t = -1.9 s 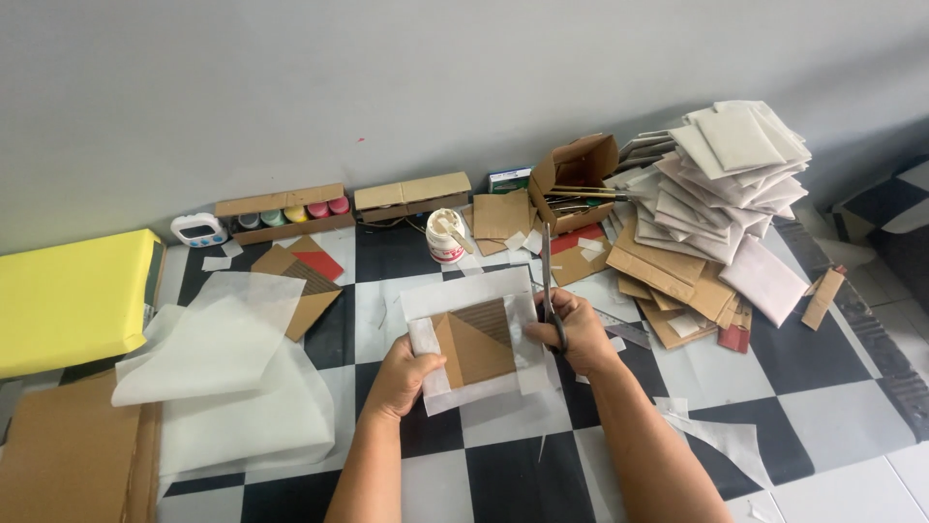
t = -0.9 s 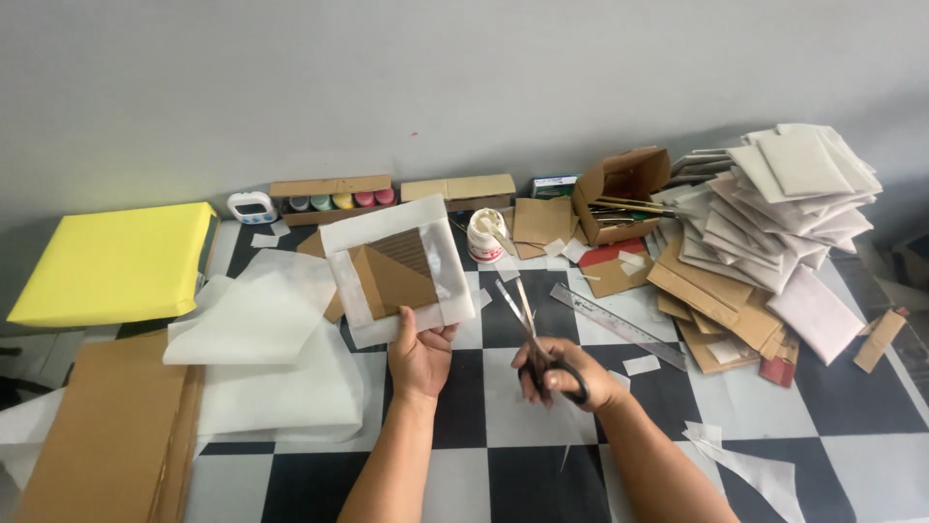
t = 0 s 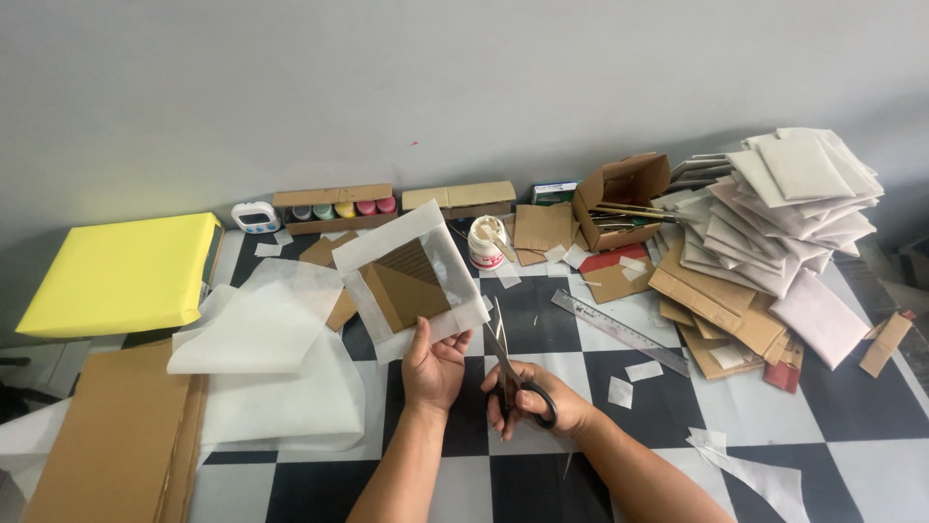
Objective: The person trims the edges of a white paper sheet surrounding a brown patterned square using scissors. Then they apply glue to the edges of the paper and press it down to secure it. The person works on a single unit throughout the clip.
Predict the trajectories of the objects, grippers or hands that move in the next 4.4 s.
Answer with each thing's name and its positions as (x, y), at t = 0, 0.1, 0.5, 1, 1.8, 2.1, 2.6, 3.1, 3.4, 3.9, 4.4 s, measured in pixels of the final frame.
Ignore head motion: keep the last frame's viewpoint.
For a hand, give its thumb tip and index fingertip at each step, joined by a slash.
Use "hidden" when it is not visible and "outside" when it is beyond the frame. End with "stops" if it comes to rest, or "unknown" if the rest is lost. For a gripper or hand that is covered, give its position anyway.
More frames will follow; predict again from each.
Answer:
brown cardboard square on white paper: (408, 283) (408, 284) (406, 284) (411, 285) (408, 284) (406, 283) (489, 300) (511, 334) (504, 332) (432, 287) (440, 289)
black-handled scissors: (508, 370) (508, 370) (506, 370) (507, 372) (506, 372) (508, 376) (585, 312) (590, 307) (589, 308) (579, 295) (568, 301)
left hand: (419, 317)/(436, 298) (420, 319)/(432, 298) (418, 319)/(442, 304) (422, 319)/(433, 298) (418, 320)/(431, 299) (413, 318)/(417, 295) (483, 336)/(473, 316) (460, 332)/(475, 327) (460, 335)/(466, 327) (399, 305)/(400, 291) (410, 303)/(408, 291)
right hand: (519, 398)/(486, 391) (522, 399)/(486, 391) (523, 395)/(486, 394) (524, 399)/(489, 394) (511, 396)/(493, 394) (508, 402)/(500, 398) (543, 336)/(556, 308) (549, 341)/(559, 316) (556, 335)/(569, 313) (584, 308)/(583, 276) (570, 315)/(569, 286)

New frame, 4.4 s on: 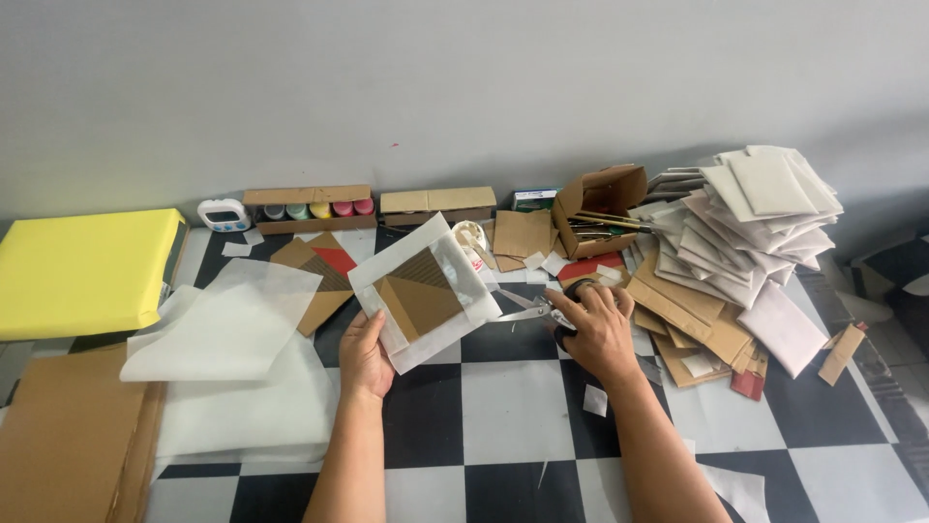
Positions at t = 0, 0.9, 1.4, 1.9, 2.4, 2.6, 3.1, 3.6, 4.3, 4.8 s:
brown cardboard square on white paper: (420, 293) (430, 298) (434, 304) (429, 313) (430, 316) (431, 317) (404, 290) (463, 292) (520, 368) (494, 363)
black-handled scissors: (547, 308) (558, 307) (551, 309) (542, 320) (544, 321) (544, 322) (557, 310) (555, 318) (586, 320) (563, 323)
left hand: (388, 308)/(386, 295) (397, 309)/(395, 295) (399, 315)/(397, 307) (393, 314)/(391, 306) (397, 319)/(394, 311) (396, 320)/(394, 312) (373, 307)/(367, 288) (455, 328)/(445, 317) (408, 327)/(438, 313) (457, 347)/(463, 330)
right hand: (549, 322)/(549, 293) (564, 317)/(557, 289) (562, 308)/(556, 293) (557, 309)/(541, 302) (561, 309)/(542, 305) (557, 311)/(538, 306) (547, 327)/(554, 296) (512, 342)/(537, 300) (569, 364)/(561, 324) (542, 357)/(544, 319)

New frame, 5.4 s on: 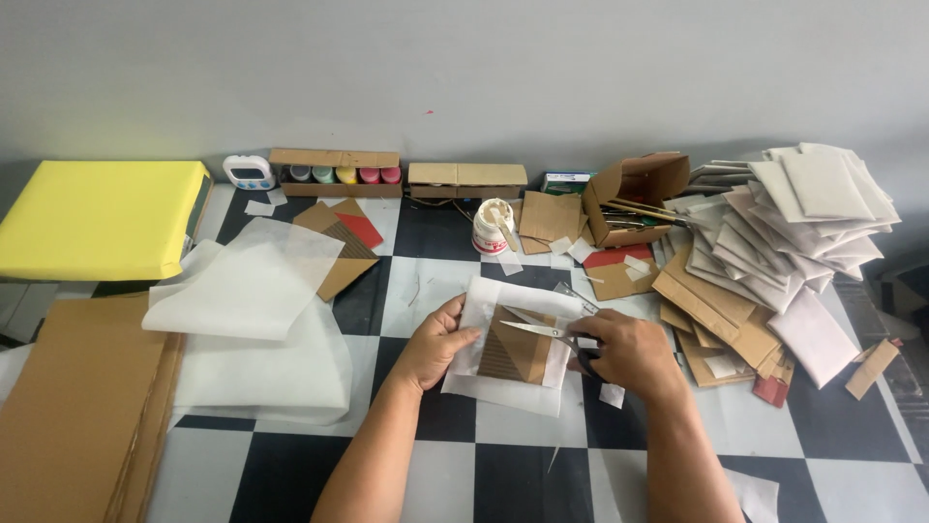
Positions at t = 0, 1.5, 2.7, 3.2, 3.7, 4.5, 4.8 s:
brown cardboard square on white paper: (515, 346) (527, 371) (526, 369) (525, 371) (527, 373) (529, 373) (514, 350)
black-handled scissors: (560, 334) (564, 345) (563, 345) (560, 341) (561, 343) (563, 344) (604, 303)
left hand: (486, 331)/(492, 295) (504, 354)/(518, 339) (500, 352)/(518, 329) (505, 354)/(519, 334) (508, 353)/(514, 350) (507, 357)/(518, 346) (480, 338)/(490, 305)
right hand: (575, 365)/(574, 331) (562, 365)/(568, 336) (566, 363)/(570, 341) (561, 362)/(565, 332) (564, 358)/(568, 337) (571, 355)/(566, 342) (590, 333)/(610, 301)

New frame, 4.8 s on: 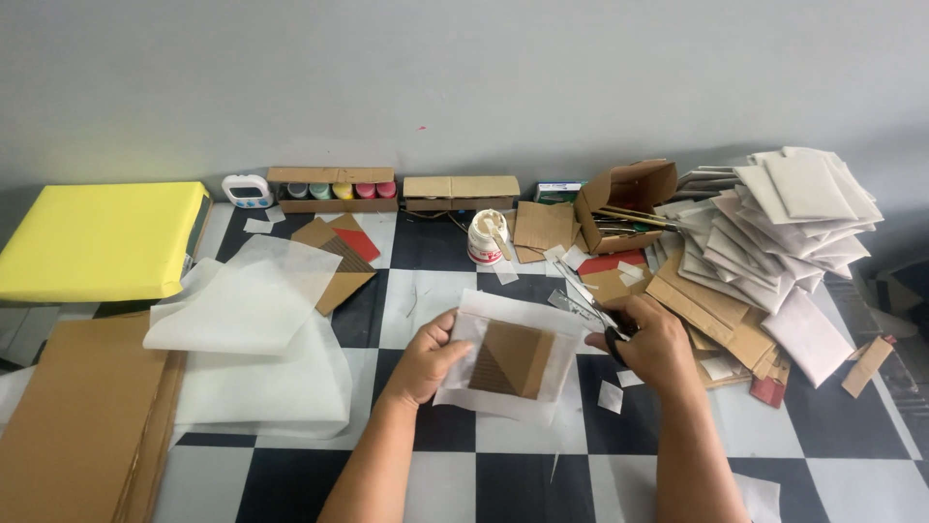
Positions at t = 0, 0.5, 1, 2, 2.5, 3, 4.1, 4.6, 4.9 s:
brown cardboard square on white paper: (511, 359) (484, 348) (478, 365) (499, 333) stops
black-handled scissors: (598, 309) (597, 332) (591, 340) (601, 324) (610, 310) stops
left hand: (477, 348)/(486, 315) (450, 339)/(451, 295) (440, 335)/(425, 299) (493, 345)/(490, 319) (498, 352)/(493, 339) (472, 330)/(482, 315) (468, 390)/(461, 320) (452, 368)/(462, 324) (464, 355)/(461, 325)
right hand: (586, 340)/(605, 307) (597, 367)/(612, 331) (597, 375)/(606, 341) (613, 343)/(611, 328) (530, 337)/(524, 325) (544, 338)/(531, 320) (540, 351)/(532, 333) (541, 352)/(534, 338) (535, 324)/(534, 315)

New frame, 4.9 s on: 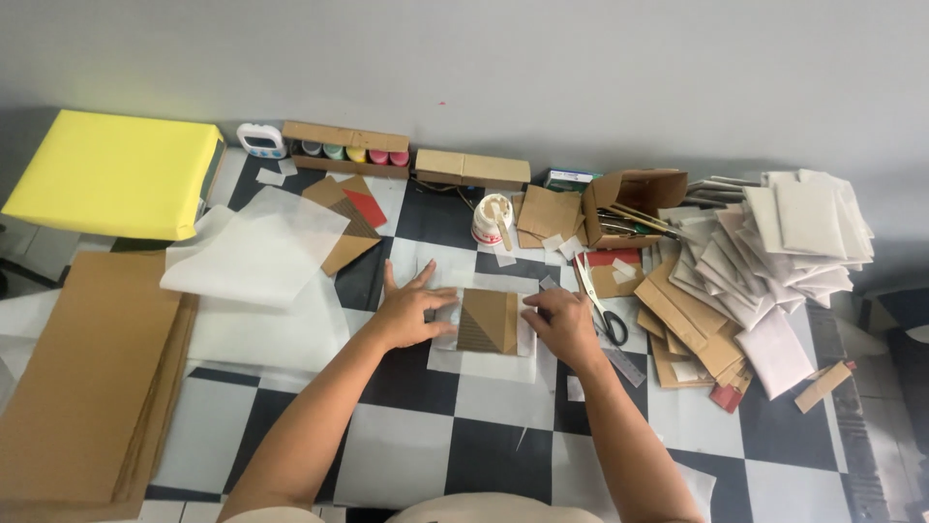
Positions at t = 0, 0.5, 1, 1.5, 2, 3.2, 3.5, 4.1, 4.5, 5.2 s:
brown cardboard square on white paper: (488, 321) (488, 321) (488, 321) (488, 321) (488, 321) (490, 323) (458, 348) (444, 343) (438, 339) (435, 338)
white glue jar with red label: (492, 219) (495, 224) (502, 241) (507, 245) (500, 240) (493, 224) stops
wooden glue stick: (502, 228) (506, 230) (511, 250) (514, 262) (532, 264) (529, 302) (533, 298) (490, 279) (506, 277) (511, 287)
left hand: (455, 331)/(456, 301) (501, 251)/(490, 207) (499, 259)/(504, 224) (501, 259)/(505, 229) (500, 254)/(496, 223) (464, 301)/(461, 290) (441, 310)/(444, 291) (468, 361)/(466, 314) (474, 333)/(454, 294) (460, 329)/(463, 303)
right hand: (525, 311)/(525, 302) (505, 242)/(504, 237) (511, 255)/(513, 249) (516, 268)/(513, 274) (573, 264)/(556, 264) (551, 320)/(548, 309) (561, 311)/(559, 301) (516, 290)/(512, 279) (528, 280)/(527, 267) (535, 287)/(536, 272)

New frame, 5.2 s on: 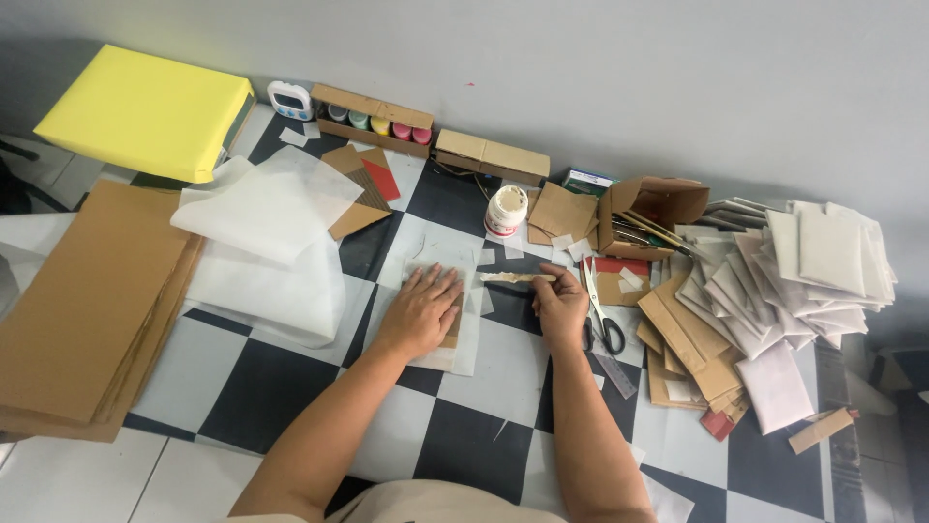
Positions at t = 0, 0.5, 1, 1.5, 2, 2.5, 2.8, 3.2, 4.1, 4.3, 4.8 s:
left hand: (458, 309)/(464, 285) (458, 309)/(464, 285) (457, 309)/(463, 285) (458, 309)/(464, 285) (459, 309)/(465, 285) (457, 308)/(462, 285) (453, 293)/(452, 270) stops

